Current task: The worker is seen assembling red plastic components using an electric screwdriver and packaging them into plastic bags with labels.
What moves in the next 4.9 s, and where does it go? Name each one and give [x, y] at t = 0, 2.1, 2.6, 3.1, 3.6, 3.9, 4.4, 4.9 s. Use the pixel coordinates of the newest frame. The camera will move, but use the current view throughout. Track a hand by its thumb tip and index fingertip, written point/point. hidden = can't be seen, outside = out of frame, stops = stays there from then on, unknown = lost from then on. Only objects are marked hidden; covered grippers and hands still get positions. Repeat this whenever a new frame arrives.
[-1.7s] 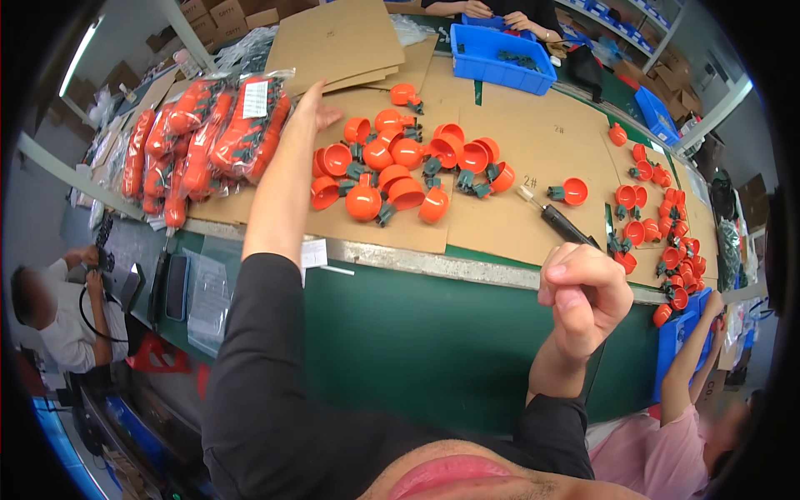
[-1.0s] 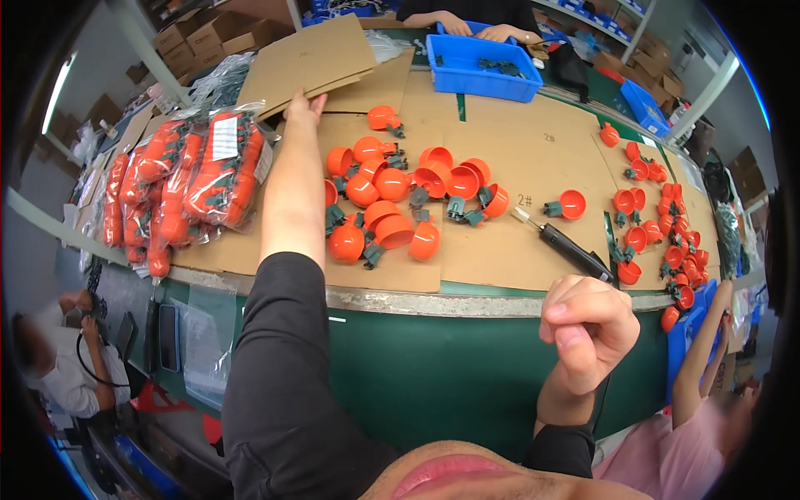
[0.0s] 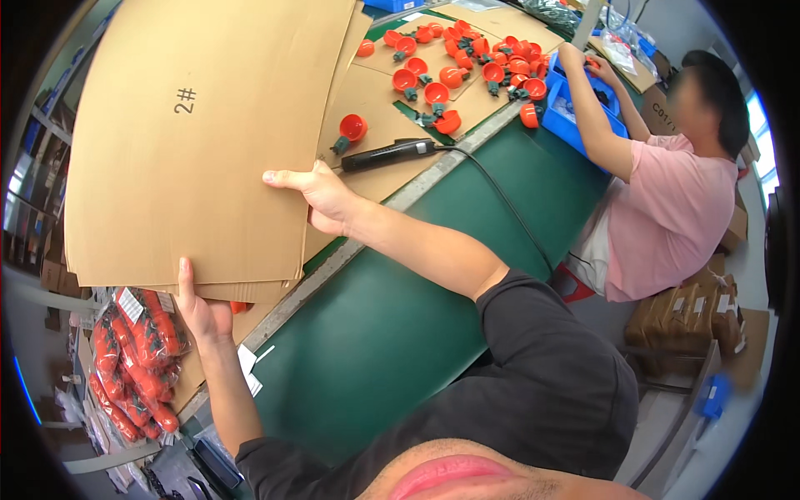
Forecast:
stack of brown cardboard sheets: [206, 137] [404, 380] [374, 352] [372, 368] [384, 347] [370, 344] [394, 319] [410, 307]
left hand: [184, 263]/[181, 244] [362, 411]/[329, 398] [361, 416]/[334, 390] [357, 416]/[330, 401] [399, 364]/[390, 348] [385, 353]/[379, 338] [418, 397]/[412, 381] [416, 429]/[406, 424]
right hand: [267, 175]/[257, 161] [390, 253]/[381, 225] [376, 239]/[376, 223] [369, 227]/[369, 211] [373, 234]/[374, 222] [381, 230]/[379, 218] [384, 206]/[382, 191] [389, 196]/[385, 185]

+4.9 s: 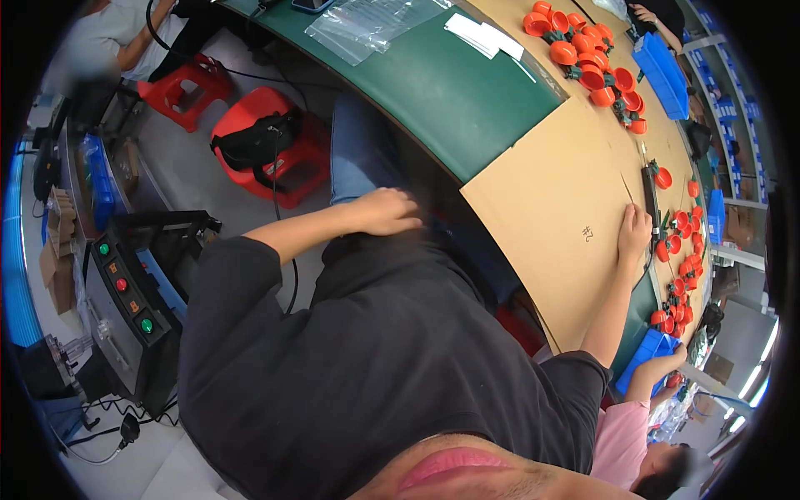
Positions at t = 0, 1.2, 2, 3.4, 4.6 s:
stack of brown cardboard sheets: [562, 219] outside stops
left hand: [417, 224]/[412, 211] [536, 34]/[527, 36] [535, 35]/[527, 34] [532, 37]/[521, 35] [531, 53]/[533, 52]
right hand: [631, 207]/[634, 204] outside outside/[609, 3] outside outside

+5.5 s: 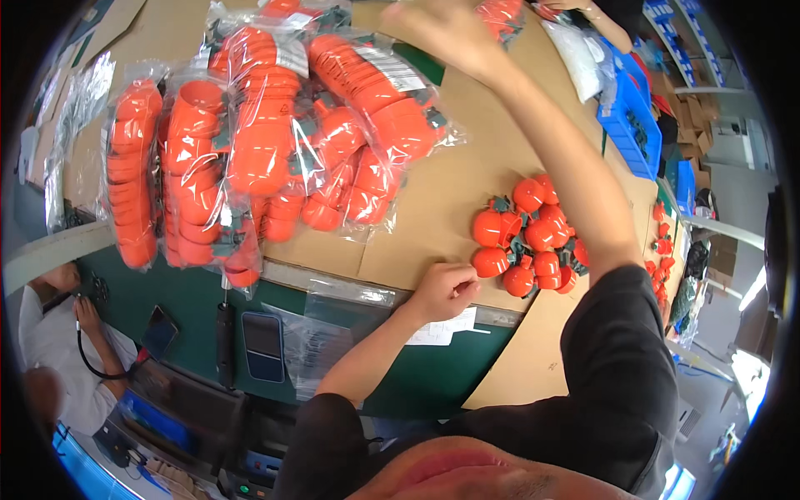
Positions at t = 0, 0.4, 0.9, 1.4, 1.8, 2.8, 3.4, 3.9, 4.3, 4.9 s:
clear bag of red cups: [378, 94] [447, 61] [460, 16] [460, 16] hidden hidden hidden hidden hidden hidden
clear bag of red cups: [375, 185] [375, 185] [414, 153] [524, 48] [538, 48] [538, 48] [538, 48] hidden hidden hidden
clear bag of red cups: [265, 115] [265, 115] [265, 115] [265, 115] [283, 110] [367, 138] hidden hidden hidden hidden
clear bag of red cups: [332, 169] [332, 169] [332, 169] [332, 169] [332, 169] [332, 169] [332, 169] [458, 28] [464, 17] [464, 17]
clear bag of red cups: [196, 169] [196, 169] [196, 169] [196, 169] [196, 169] [196, 169] [196, 169] [196, 169] [253, 175] [530, 35]
left hand: [477, 283]/[466, 286] [487, 287]/[478, 289] [493, 288]/[482, 290] [485, 288]/[476, 290] [493, 289]/[483, 291] [491, 290]/[482, 291] [492, 288]/[482, 290] [493, 286]/[483, 288] [493, 289]/[483, 290] [499, 283]/[489, 285]
right hand: [391, 27]/[407, 4] [467, 73]/[449, 24] [454, 161]/[412, 126] [515, 22]/[524, 14] [306, 83]/[249, 66] [439, 110]/[375, 66] [411, 131]/[365, 116] outside [266, 133]/[217, 155] [515, 28]/[531, 10]

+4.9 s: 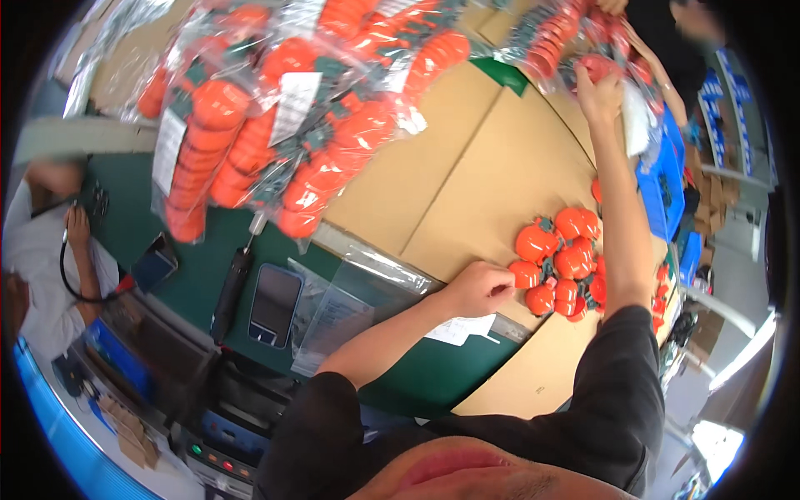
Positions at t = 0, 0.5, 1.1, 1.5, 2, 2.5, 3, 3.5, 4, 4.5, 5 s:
clear bag of red cups: [594, 77] [587, 95] hidden hidden hidden hidden hidden hidden hidden hidden hidden
clear bag of red cups: [198, 152] [199, 155] [485, 29] [576, 44] [562, 51] hidden hidden hidden hidden hidden hidden
clear bag of red cups: [265, 125] [265, 125] [265, 125] [265, 125] [269, 37] [572, 37] [572, 37] hidden hidden hidden hidden
clear bag of red cups: [335, 19] [335, 19] [335, 19] [335, 19] [335, 19] [335, 19] [547, 39] stops
clear bag of red cups: [400, 25] [400, 25] [400, 25] [400, 25] [400, 25] [400, 25] [400, 25] [400, 25] outside hidden hidden
left hand: [516, 293]/[507, 293] [505, 292]/[497, 293] [516, 293]/[506, 293] [520, 295]/[509, 295] [509, 290]/[500, 291] [511, 292]/[501, 294] [507, 291]/[499, 293] [509, 297]/[501, 297] [508, 295]/[498, 296] [513, 294]/[504, 297] [499, 291]/[489, 292]
right hand: [580, 67]/[597, 55] [217, 152]/[199, 139] [468, 70]/[500, 16] [549, 51]/[593, 44] [324, 76]/outside [412, 21]/outside outside [459, 16]/outside outside outside outside

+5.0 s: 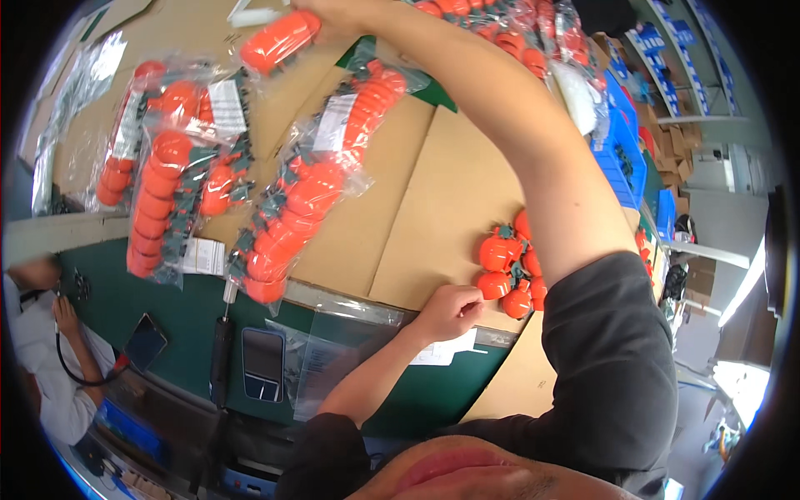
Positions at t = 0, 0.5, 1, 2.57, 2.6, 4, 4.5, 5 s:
clear bag of red cups: [282, 40] [588, 40] hidden hidden hidden hidden hidden hidden
clear bag of red cups: [362, 112] [362, 112] [423, 60] hidden hidden hidden hidden hidden
clear bag of red cups: [179, 102] [179, 102] [179, 102] [179, 102] [179, 102] [182, 118] [211, 86] [524, 29]
left hand: [482, 307]/[472, 310] [497, 307]/[489, 309] [490, 308]/[481, 314] [499, 305]/[489, 307] [501, 306]/[490, 308] [491, 301]/[484, 305] [499, 304]/[492, 306] [491, 302]/[482, 307]
right hand: [323, 33]/outside [557, 50]/[590, 55] [422, 81]/[409, 18] [289, 29]/outside [231, 76]/[212, 26] [206, 68]/[201, 65] [222, 81]/[197, 79] outside

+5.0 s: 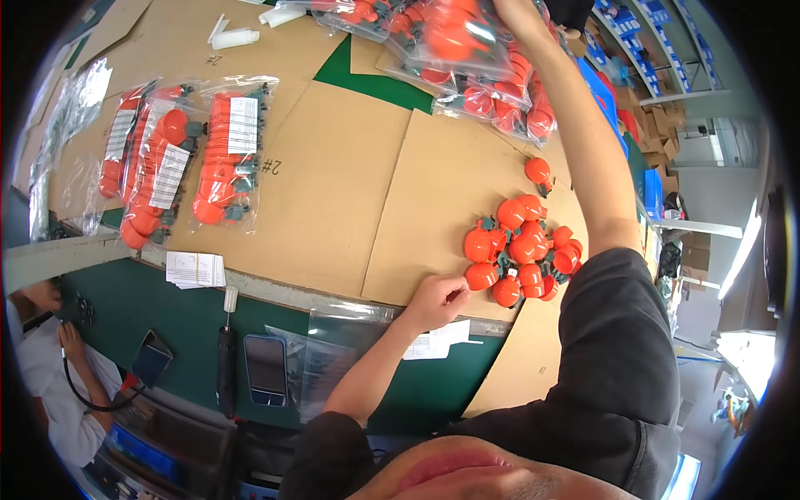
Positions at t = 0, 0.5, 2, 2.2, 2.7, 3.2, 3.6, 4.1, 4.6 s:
clear bag of red cups: [230, 156] [229, 162] outside [323, 7] hidden hidden hidden hidden hidden
pair of clear bags of red cups: [145, 160] [145, 160] [145, 160] [145, 160] [145, 175] [131, 163] [184, 98] [527, 56] [546, 78]
left hand: [467, 293]/[459, 299] [474, 292]/[468, 297] [489, 294]/[481, 296] [473, 291]/[465, 294] [488, 283]/[486, 285] [495, 288]/[494, 290] [496, 294]/[489, 298] [481, 309]/[474, 310] [485, 307]/[479, 309]
right hand: outside [232, 133]/[201, 143] outside [292, 11]/outside [183, 162]/[159, 141] [141, 159]/[124, 141] [141, 70]/[142, 52] outside/[550, 2] [601, 78]/[591, 70]

